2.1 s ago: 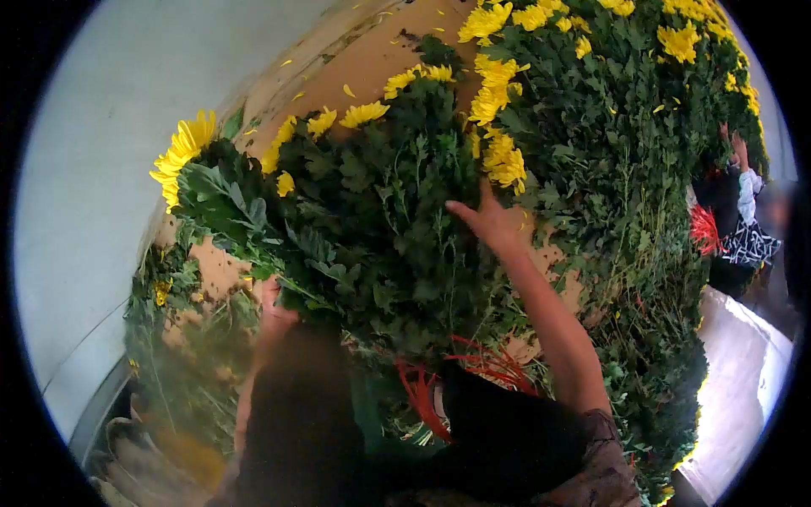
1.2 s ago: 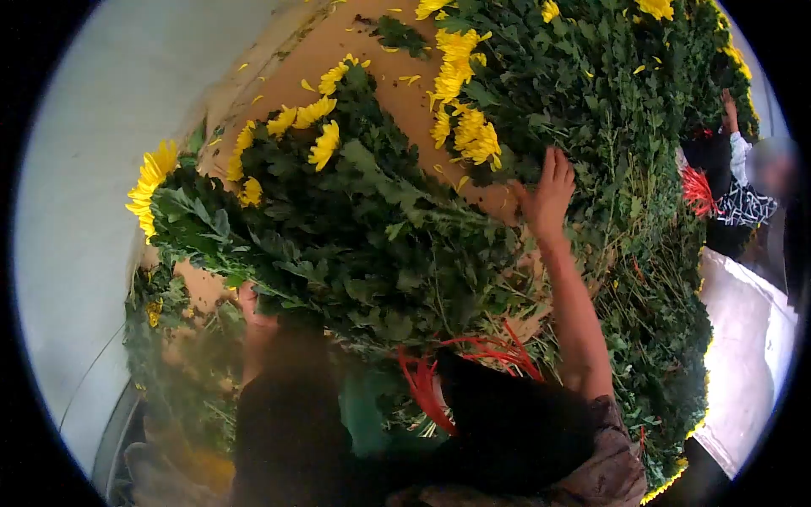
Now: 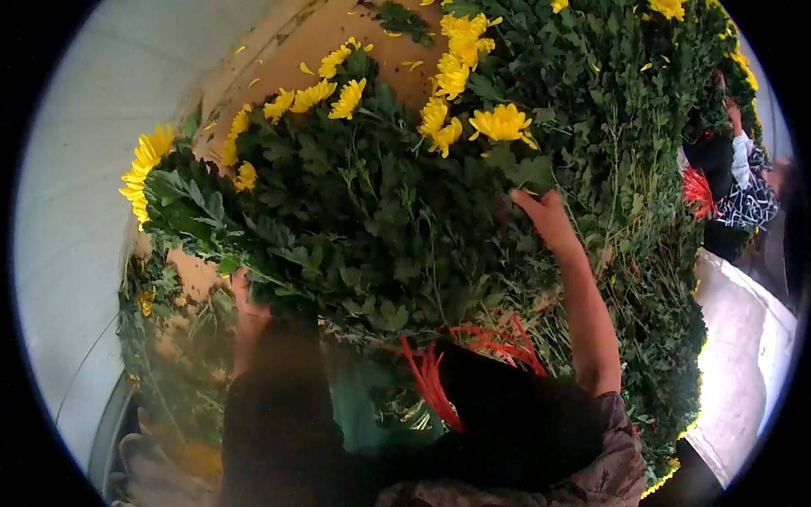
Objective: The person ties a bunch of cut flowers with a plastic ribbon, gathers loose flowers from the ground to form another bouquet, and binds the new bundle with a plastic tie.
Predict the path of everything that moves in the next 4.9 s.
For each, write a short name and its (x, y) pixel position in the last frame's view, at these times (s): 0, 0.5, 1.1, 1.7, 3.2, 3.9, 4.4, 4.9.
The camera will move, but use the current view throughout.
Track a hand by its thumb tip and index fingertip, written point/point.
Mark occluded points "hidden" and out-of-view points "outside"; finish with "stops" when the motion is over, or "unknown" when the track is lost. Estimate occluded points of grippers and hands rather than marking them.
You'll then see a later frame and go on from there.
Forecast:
yellow chrysanthemum bouquet: (213, 222) (214, 225) (207, 242) (227, 173) (285, 179) (270, 200) (274, 193) (259, 199)
pair of yellow chrysanthemum stems: (522, 177) (468, 188) (412, 256) (464, 187) hidden hidden hidden hidden
single yellow chrysanthemum stem: hidden hidden hidden hidden (490, 177) (464, 183) (300, 126) hidden
left hand: (252, 274)/(261, 259) (246, 263)/(257, 252) (241, 271)/(256, 257) (275, 223)/(277, 226) (291, 205)/(308, 192) (250, 214)/(273, 199) (257, 206)/(287, 191) (274, 217)/(295, 202)
right hand: (515, 191)/(511, 188) (481, 229)/(489, 212) (461, 269)/(459, 231) (485, 256)/(504, 214) (408, 229)/(402, 191) (479, 216)/(481, 192) (325, 171)/(337, 124) (308, 225)/(280, 181)

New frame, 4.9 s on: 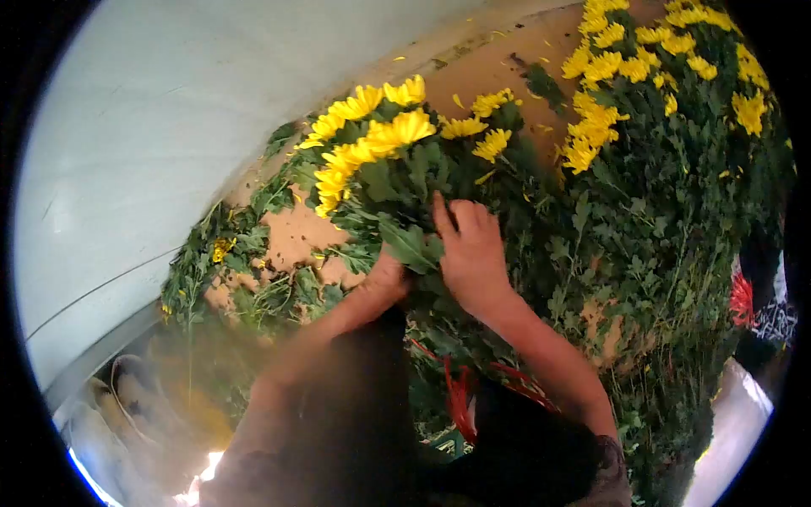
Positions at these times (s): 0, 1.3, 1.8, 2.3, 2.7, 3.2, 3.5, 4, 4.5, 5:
yellow chrysanthemum bouquet: (405, 203) (327, 247) (324, 253) (320, 252) (315, 251) (314, 249) (319, 244) stops
small-bloomed chrysanthemum stems: hidden (467, 151) (417, 196) (409, 180) (409, 180) (410, 200) (395, 202) stops
leafy yellow chrysanthemum stems: hidden hidden (467, 130) (467, 130) (467, 130) (467, 130) (467, 130) (481, 139) (437, 144) (437, 144)
left hand: (411, 223)/(427, 216) (316, 265)/(333, 254) (325, 283)/(336, 266) (314, 274)/(330, 261) (314, 273)/(332, 260) (309, 271)/(330, 259) (308, 267)/(331, 254) (307, 268)/(336, 255) stops
right hand: (448, 241)/(441, 196) (533, 246)/(547, 228) (504, 229)/(508, 216) (463, 228)/(472, 201) (461, 249)/(465, 229) (492, 263)/(496, 248) (520, 200)/(526, 182) (537, 195)/(546, 188) (494, 229)/(505, 205) (494, 243)/(492, 201)

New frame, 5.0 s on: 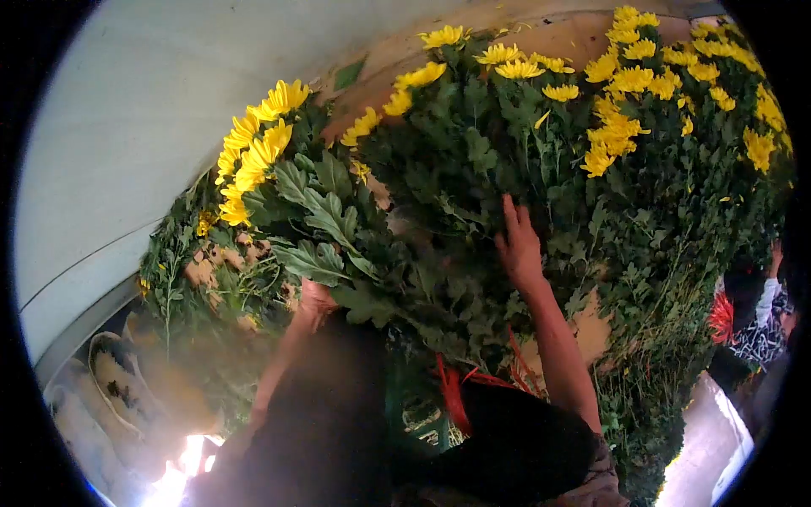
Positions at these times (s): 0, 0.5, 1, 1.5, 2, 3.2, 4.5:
yellow chrysanthemum bouquet: (321, 226) (321, 227) (331, 171) hidden hidden outside outside
leafy yellow chrysanthemum stems: (479, 127) (479, 127) (786, 302) hidden hidden hidden hidden
left hand: (307, 251)/(336, 241) (304, 253)/(332, 240) (296, 194)/(346, 174) unknown
right hand: (502, 237)/(507, 194) (470, 249)/(479, 199) (696, 357)/(720, 333) unknown

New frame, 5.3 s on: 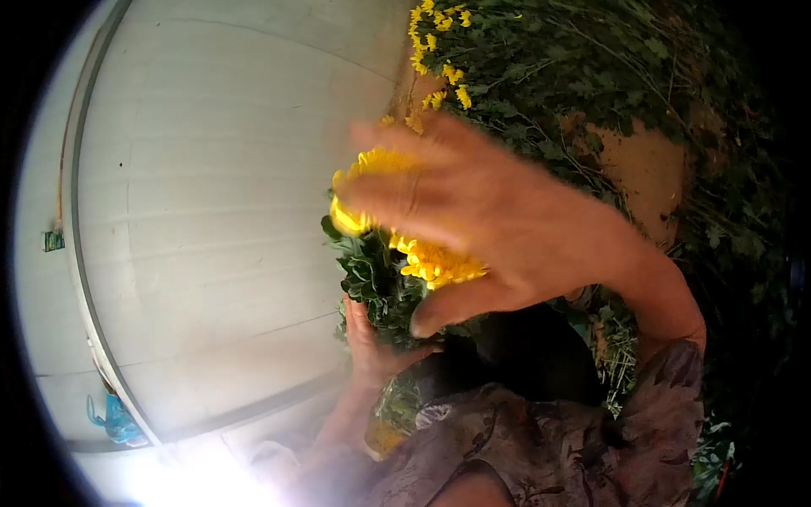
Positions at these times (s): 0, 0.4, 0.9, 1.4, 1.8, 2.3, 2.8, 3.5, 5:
yellow chrysanthemum bouquet: (387, 260) (415, 263) (398, 259) (370, 251) (373, 261) (407, 258) (421, 258) (406, 270) (399, 299)
left hand: (424, 346)/(373, 292) (442, 350)/(409, 294) (421, 348)/(391, 289) (392, 330)/(374, 291) (380, 327)/(373, 287) (397, 322)/(391, 296) (407, 331)/(401, 293) (416, 357)/(367, 261) (459, 285)/(442, 239)
right hand: (422, 327)/(357, 167) (465, 211)/(434, 129) (517, 272)/(511, 154) (495, 274)/(505, 219) (453, 274)/(458, 247) (480, 283)/(487, 213) (481, 278)/(500, 187) (452, 335)/(405, 219) (448, 366)/(375, 317)

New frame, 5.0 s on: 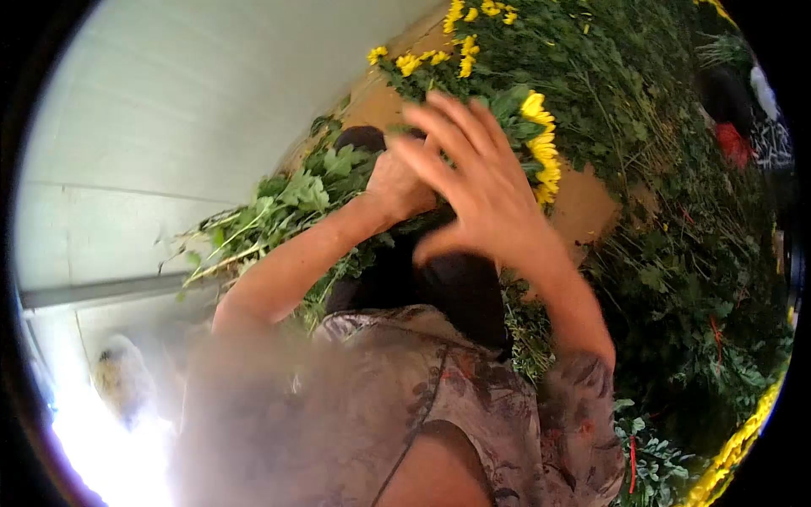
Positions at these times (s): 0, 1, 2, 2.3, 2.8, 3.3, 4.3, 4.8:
yellow chrysanthemum bouquet: (367, 177) (429, 173) (334, 112) (273, 129) (343, 138) (335, 195) (361, 198) (366, 198)
red plastic ribbon: hidden hidden (539, 160) (625, 126) (357, 195) (386, 149) (408, 155) (393, 176)
left hand: (433, 187)/(441, 140) (395, 214)/(398, 142) (314, 204)/(339, 168) (270, 211)/(287, 193) (324, 190)/(342, 148) (399, 197)/(388, 173) (389, 177)/(384, 167) (380, 165)/(384, 168)
right hand: (430, 240)/(413, 144) (442, 175)/(427, 144) (538, 162)/(530, 164) (648, 152)/(641, 136) (371, 206)/(359, 197) (390, 143)/(389, 142) (404, 171)/(398, 174) (395, 182)/(402, 170)

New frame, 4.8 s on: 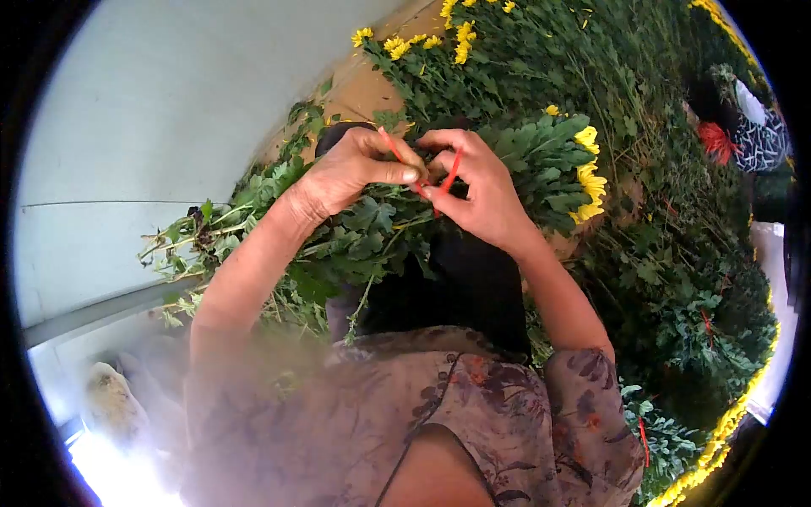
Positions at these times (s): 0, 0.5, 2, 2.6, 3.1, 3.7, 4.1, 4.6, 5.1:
yellow chrysanthemum bouquet: (399, 209) (408, 205) (400, 221) (403, 215) (402, 216) (371, 231) (344, 214) (358, 197) (340, 211)
red plastic ribbon: (431, 184) (434, 179) (421, 178) (437, 195) (433, 202) (426, 202) (444, 198) hidden hidden
left hand: (418, 171)/(420, 174) (422, 166)/(420, 159) (429, 180)/(434, 175) (419, 194)/(433, 191) (416, 204)/(425, 190) (370, 309)/(359, 277) (387, 309)/(387, 287) (216, 291)/(172, 230) (227, 245)/(220, 227)
right hand: (432, 191)/(441, 177) (447, 167)/(450, 164) (434, 206)/(441, 197) (448, 199)/(453, 190) (457, 201)/(465, 197) (448, 241)/(418, 173) (461, 230)/(427, 175) (487, 214)/(473, 168) (518, 210)/(509, 165)

